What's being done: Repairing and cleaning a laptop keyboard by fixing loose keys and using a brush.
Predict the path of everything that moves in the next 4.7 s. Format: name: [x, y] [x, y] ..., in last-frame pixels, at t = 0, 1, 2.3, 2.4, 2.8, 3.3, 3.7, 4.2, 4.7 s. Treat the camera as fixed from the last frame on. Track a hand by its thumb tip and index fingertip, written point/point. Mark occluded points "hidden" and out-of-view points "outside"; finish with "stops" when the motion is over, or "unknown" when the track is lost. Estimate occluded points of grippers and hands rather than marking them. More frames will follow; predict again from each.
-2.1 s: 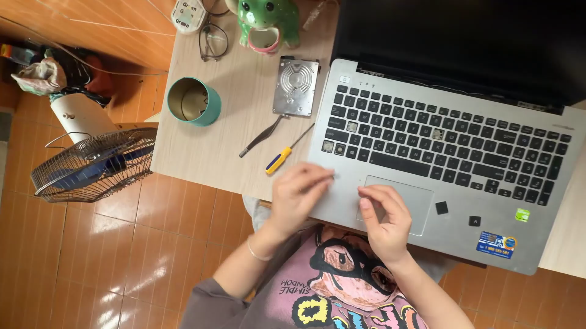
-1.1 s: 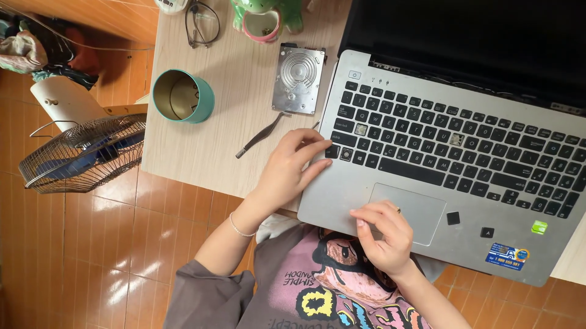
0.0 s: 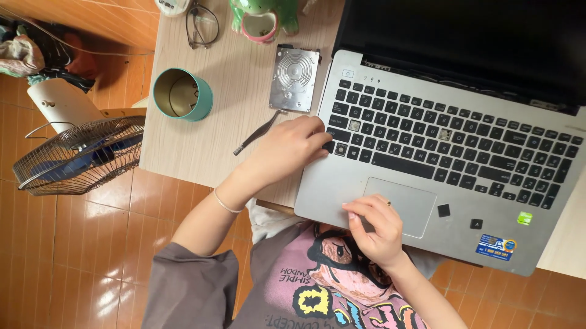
black Ctrl keycap: [329, 146] [326, 146] [396, 248] [401, 247] [406, 240] [398, 235] [345, 219] [325, 146] [327, 145]
left hand: [323, 156]/[324, 141] [322, 159]/[334, 137] [382, 254]/[394, 255] [389, 251]/[398, 249] [400, 243]/[400, 243] [386, 240]/[394, 227] [337, 221]/[341, 213] [322, 143]/[320, 141] [325, 138]/[320, 140]
right hand: [352, 211]/[348, 207] [347, 215]/[342, 211] [407, 251]/[408, 242] [409, 246]/[414, 241] [415, 245]/[419, 245] [408, 234]/[407, 253] [352, 211]/[358, 232] [332, 193]/[328, 173] [330, 185]/[332, 158]

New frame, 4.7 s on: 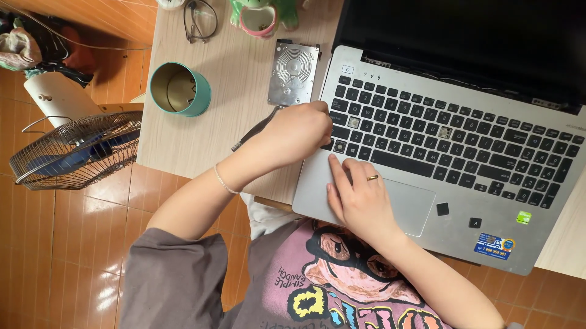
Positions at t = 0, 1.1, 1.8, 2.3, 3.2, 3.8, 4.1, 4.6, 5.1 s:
left hand: [326, 138]/[321, 139] [315, 170]/[322, 143] [292, 175]/[306, 147] [298, 193]/[307, 179] [299, 195]/[309, 185] [312, 194]/[318, 182] [339, 195]/[326, 174] [343, 195]/[324, 172] [412, 243]/[419, 205]
right hand: [331, 186]/[333, 158] [329, 180]/[336, 147] [346, 181]/[336, 147] [346, 175]/[333, 150] [363, 171]/[331, 153] [373, 187]/[357, 152] [433, 215]/[445, 188] [488, 241]/[521, 228] [501, 251]/[510, 244]

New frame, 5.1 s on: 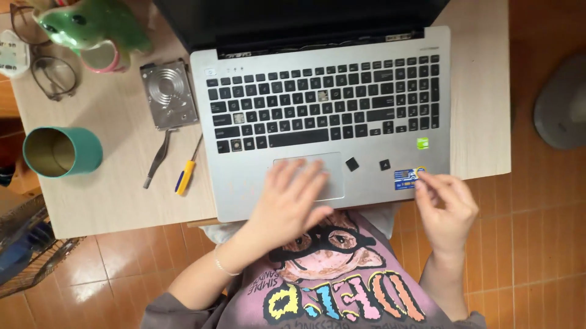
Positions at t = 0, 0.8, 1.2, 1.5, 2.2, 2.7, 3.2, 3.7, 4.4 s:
black square keycap: [352, 164] [306, 169] [307, 177] [307, 179] [311, 189] [308, 214] [306, 181] [305, 162] hidden
black A keycap: [385, 164] [364, 148] stops
yellow and blue screwdriver: [190, 167] [190, 167] [190, 167] [190, 167] [190, 167] [190, 167] [190, 167] [193, 168] [219, 198]
left hand: [330, 208]/[320, 171] [303, 187]/[308, 173] [311, 185]/[305, 171] [309, 183]/[307, 175] [299, 197]/[306, 192] [297, 215]/[294, 207] [225, 191]/[220, 184] [190, 185]/[183, 169] [218, 207]/[214, 189]
right hand: [419, 181]/[423, 172] [367, 157]/[372, 144] [368, 171]/[369, 160] [333, 185]/[332, 170] [319, 195]/[318, 197] [313, 205]/[316, 206] [309, 187]/[311, 179] [306, 172]/[316, 164] [266, 154]/[249, 145]

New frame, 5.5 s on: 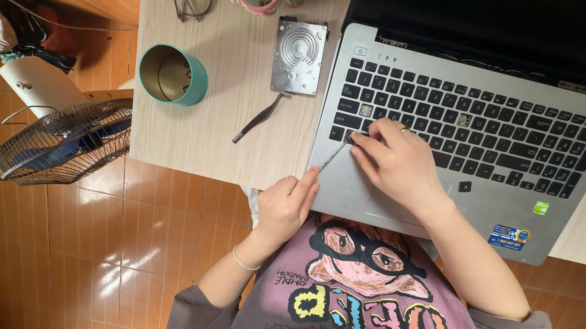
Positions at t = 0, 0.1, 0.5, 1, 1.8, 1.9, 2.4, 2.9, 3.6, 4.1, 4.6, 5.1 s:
yellow and blue screwdriver: [313, 177] [312, 179] [312, 180] [307, 183] [276, 149] [283, 147] stops
small black key hinge clip: [350, 136] [350, 136] [348, 136] [352, 135] [425, 201] [423, 204] [412, 203] [414, 203] [412, 201] [403, 211] [402, 234] [400, 221]
left hand: [316, 184]/[316, 166] [316, 185]/[316, 166] [314, 186]/[314, 168] [309, 186]/[307, 169] [285, 151]/[288, 131] [292, 156]/[297, 133] [345, 169]/[345, 148] [344, 168]/[347, 146] [345, 166]/[347, 140] [384, 225]/[393, 216] [386, 240]/[407, 236] [398, 232]/[395, 224]
right hand: [356, 148]/[356, 139] [352, 148]/[355, 140] [358, 145]/[359, 141] [356, 133]/[362, 135] [431, 205]/[435, 200] [430, 208]/[434, 207] [418, 206]/[423, 204] [420, 206]/[424, 203] [418, 204]/[423, 201] [413, 215]/[408, 216] [405, 236]/[403, 245] [410, 227]/[413, 220]

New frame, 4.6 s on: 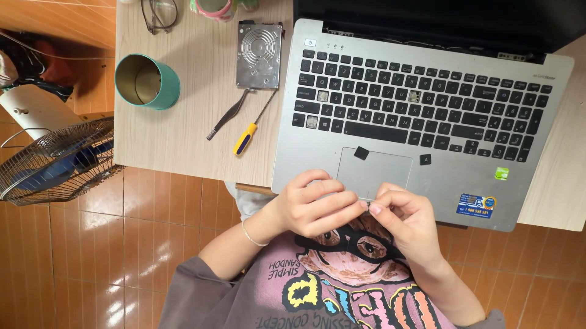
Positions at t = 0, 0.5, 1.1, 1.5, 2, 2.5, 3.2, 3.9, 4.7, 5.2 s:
black square keycap: [362, 153] [362, 153] [362, 153] [362, 153] [358, 154] [362, 158] [388, 186] [390, 194] [400, 212] [396, 217]
small black key hinge clip: [369, 205] [363, 191] [371, 187] [360, 177] [323, 159] [349, 173] [377, 184] [366, 181] [399, 216] [390, 217]
left hand: [347, 206]/[362, 197] [357, 197]/[354, 190] [364, 194]/[366, 192] [353, 182]/[352, 177] [317, 163]/[316, 161] [341, 175]/[344, 176] [367, 182]/[373, 182] [358, 184]/[363, 184] [385, 217]/[388, 210] [383, 224]/[382, 217]
right hand: [374, 208]/[374, 217] [372, 195]/[374, 187] [374, 190]/[380, 190] [365, 181]/[367, 177] [358, 167]/[363, 151] [369, 165]/[369, 155] [380, 195]/[389, 190] [386, 206]/[397, 187] [401, 220]/[398, 197] [399, 223]/[390, 198]

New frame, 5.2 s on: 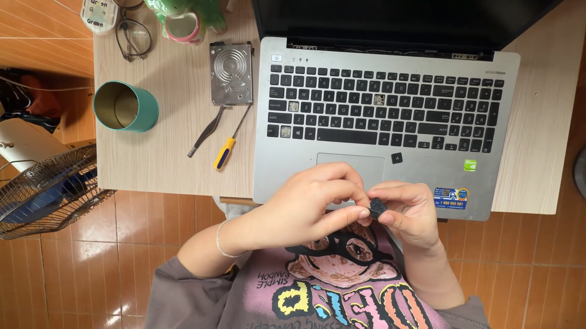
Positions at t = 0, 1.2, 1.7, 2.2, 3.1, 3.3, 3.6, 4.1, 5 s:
black square keycap: [377, 208] [370, 197] [364, 197] [384, 187] [379, 198] [378, 201] [375, 205] [378, 207] [378, 196]
left hand: [363, 215]/[362, 209] [364, 200]/[358, 192] [361, 197]/[360, 182] [374, 206]/[374, 191] [367, 204]/[370, 198] [367, 206]/[370, 201] [367, 206]/[366, 206] [371, 209]/[370, 205] [369, 205]/[363, 209]
right hand: [385, 216]/[374, 193] [376, 204]/[374, 193] [372, 204]/[366, 196] [392, 192]/[385, 193] [384, 202]/[378, 213] [380, 204]/[376, 212] [372, 208]/[373, 210] [380, 211]/[382, 211] [380, 196]/[378, 206]

